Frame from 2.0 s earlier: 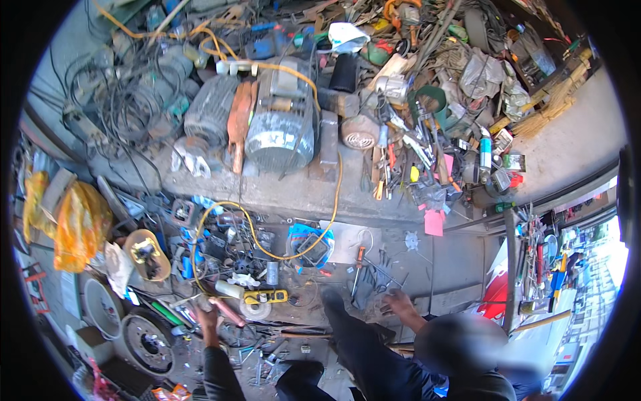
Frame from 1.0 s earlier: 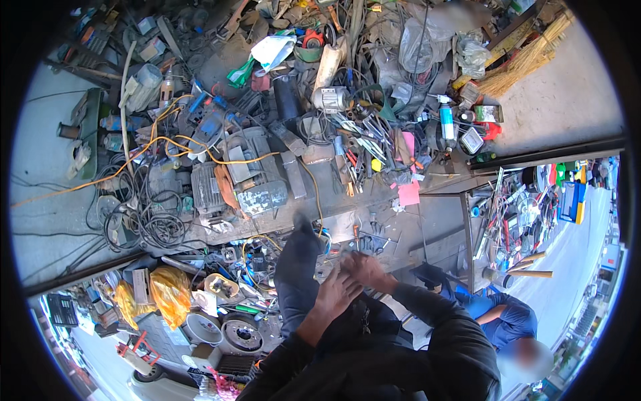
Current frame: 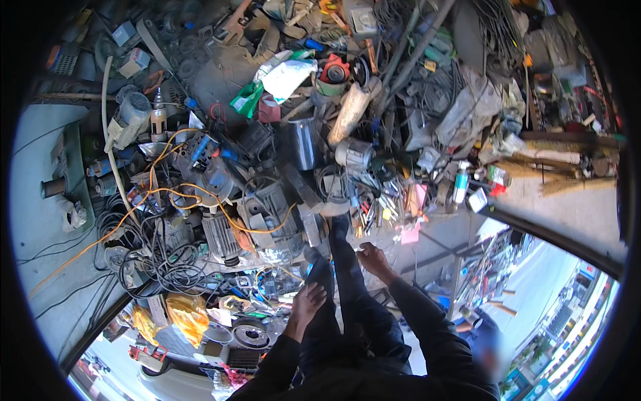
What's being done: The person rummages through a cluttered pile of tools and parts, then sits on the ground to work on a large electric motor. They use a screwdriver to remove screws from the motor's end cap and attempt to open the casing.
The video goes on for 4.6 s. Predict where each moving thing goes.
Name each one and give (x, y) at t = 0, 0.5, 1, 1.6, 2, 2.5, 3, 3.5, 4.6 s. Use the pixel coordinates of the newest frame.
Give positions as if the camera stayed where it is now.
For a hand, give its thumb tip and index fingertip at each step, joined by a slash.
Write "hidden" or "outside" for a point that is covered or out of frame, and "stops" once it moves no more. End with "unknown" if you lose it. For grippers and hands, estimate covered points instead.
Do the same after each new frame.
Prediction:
black electric kettle: (303, 144) (303, 144) (301, 143) (312, 147) (307, 125) (311, 105) (323, 102) (331, 102) (332, 103)
left hand: (306, 285)/(316, 284) (391, 252)/(386, 239) (391, 238)/(388, 228) (392, 228)/(392, 215) (388, 226)/(388, 207) (392, 229)/(391, 213) (385, 223)/(383, 208) (388, 230)/(384, 213) (359, 204)/(355, 193)
right hand: (357, 253)/(361, 246) (357, 172)/(367, 164) (300, 132)/(318, 117) (298, 128)/(314, 120) (308, 115)/(324, 92) (316, 106)/(327, 78) (336, 98)/(343, 81) (345, 103)/(358, 90) (361, 143)/(360, 150)

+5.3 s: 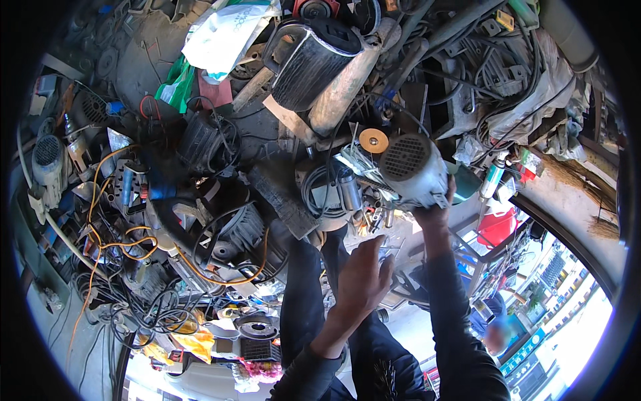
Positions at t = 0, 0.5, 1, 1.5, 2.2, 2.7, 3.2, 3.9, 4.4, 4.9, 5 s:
small silver electric motor: (415, 170) (383, 161) (330, 131) (342, 123) (331, 128) stops
curled green plastic sheet: (464, 183) (464, 183) (464, 183) (464, 183) (464, 183) (464, 183) (464, 183) (464, 183) (394, 127) (457, 175) (457, 181)
left hand: (390, 257)/(383, 237) (385, 253)/(376, 233) (377, 248)/(368, 232) (379, 236)/(365, 215) (356, 209)/(364, 188) (410, 225)/(415, 203) (438, 293)/(430, 281) (398, 256)/(392, 250) (424, 247)/(414, 234) (418, 248)/(409, 236) (416, 246)/(409, 235)
right hand: (454, 178)/(429, 163) (422, 155)/(399, 147) (347, 112)/(340, 103) (366, 112)/(369, 125) (398, 179)/(389, 165) (435, 199)/(425, 174) (426, 246)/(424, 247) (384, 207)/(382, 193) (391, 154)/(397, 140) (422, 171)/(434, 165) (425, 171)/(434, 165)

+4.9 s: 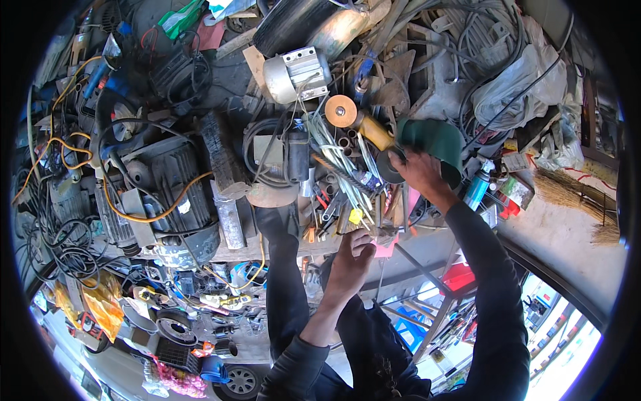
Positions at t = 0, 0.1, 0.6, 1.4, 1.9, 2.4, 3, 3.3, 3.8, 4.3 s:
curled green plastic sheet: (433, 143) (433, 146) (444, 162) (422, 151) stops
yellow angle grinder: (367, 126) (367, 126) (367, 126) (353, 115) (350, 119) (350, 121) (354, 135) (396, 123) (399, 27) (371, 42)
left hand: (371, 245)/(362, 232) (370, 244)/(363, 231) (358, 236)/(352, 225) (354, 230)/(348, 221) (351, 232)/(343, 219) (357, 232)/(350, 220) (367, 237)/(359, 226) (372, 238)/(362, 226) (370, 233)/(362, 222) (362, 225)/(353, 214)
right hand: (391, 156)/(406, 157) (394, 155)/(407, 155) (418, 164)/(426, 163) (353, 137)/(362, 116) (362, 135)/(365, 115) (359, 129)/(360, 110) (367, 153)/(365, 120) (389, 141)/(409, 106) (390, 14)/outside (370, 31)/(378, 13)

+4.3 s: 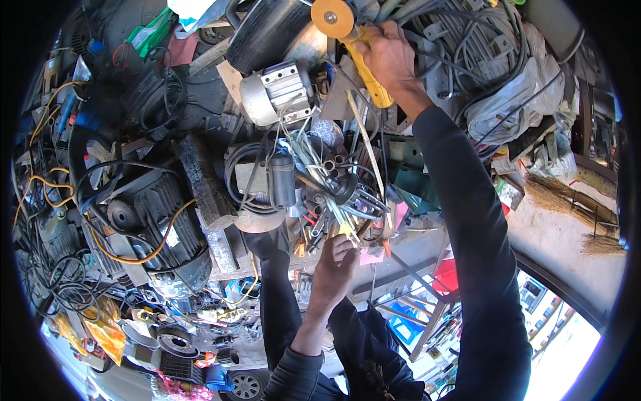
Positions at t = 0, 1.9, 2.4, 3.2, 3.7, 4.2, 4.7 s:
yellow angle grinder: (361, 55) (369, 71) stops
bunch of metal rods and tools: (322, 182) (369, 156) (369, 151) (331, 174) (300, 180) (269, 171) (273, 211)
black rubber mallet: hidden hidden hidden hidden (393, 200) (393, 200) (379, 232)
left hand: (354, 251)/(344, 238) (384, 206)/(371, 205) (379, 201)/(365, 199) (338, 206)/(329, 206) (333, 202)/(309, 200) (313, 206)/(298, 200) (368, 183)/(370, 173)
right hand: (359, 42)/(368, 21) (373, 176)/(373, 136) (369, 171)/(371, 144) (329, 192)/(344, 175) (370, 218)/(387, 202) (346, 229)/(365, 213) (323, 247)/(334, 223)

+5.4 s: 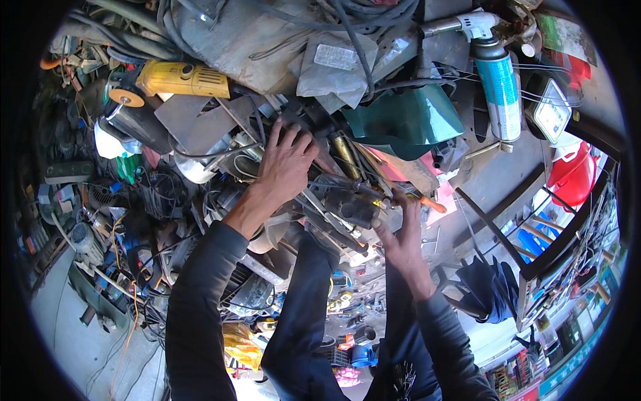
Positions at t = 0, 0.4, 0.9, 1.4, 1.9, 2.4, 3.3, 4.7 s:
bunch of metal rods and tools: (311, 206) (311, 206) (311, 206) (316, 194) (311, 182) (325, 191) (323, 189) (329, 199)
black rubber mallet: (351, 208) (322, 220) hidden hidden hidden hidden hidden hidden
orange-handled screwdriver: (431, 204) (431, 204) (431, 204) (431, 204) (399, 219) (376, 230) hidden (389, 222)
left hand: (301, 163)/(314, 143) (288, 169)/(306, 147) (294, 167)/(301, 144) (340, 195)/(334, 170) (308, 212)/(317, 194) (335, 188)/(332, 176) (322, 190)/(317, 181) (340, 163)/(350, 148)
right hand: (375, 222)/(394, 194) (316, 243)/(333, 211) (252, 215)/(262, 184) (237, 227)/(239, 200) (378, 222)/(384, 214) (380, 221)/(391, 218) (347, 184)/(344, 176) (373, 170)/(370, 156)

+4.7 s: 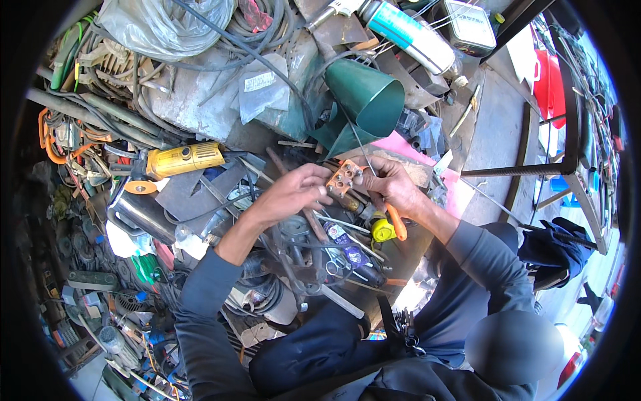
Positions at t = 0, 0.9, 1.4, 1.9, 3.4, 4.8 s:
orange-handled screwdriver: (395, 219) (386, 222) (380, 222) (379, 221) (377, 222) (373, 205)
small orange terminal block: (344, 178) (330, 171) (326, 180) (321, 179) (310, 171) (313, 171)
left hand: (323, 189)/(329, 175) (317, 189)/(308, 153) (314, 198)/(321, 167) (305, 193)/(315, 162) (305, 192)/(308, 164) (292, 171)/(311, 173)
right hand: (354, 178)/(348, 170) (346, 180)/(338, 160) (346, 191)/(334, 159) (342, 187)/(333, 167) (341, 168)/(339, 169) (342, 162)/(329, 155)

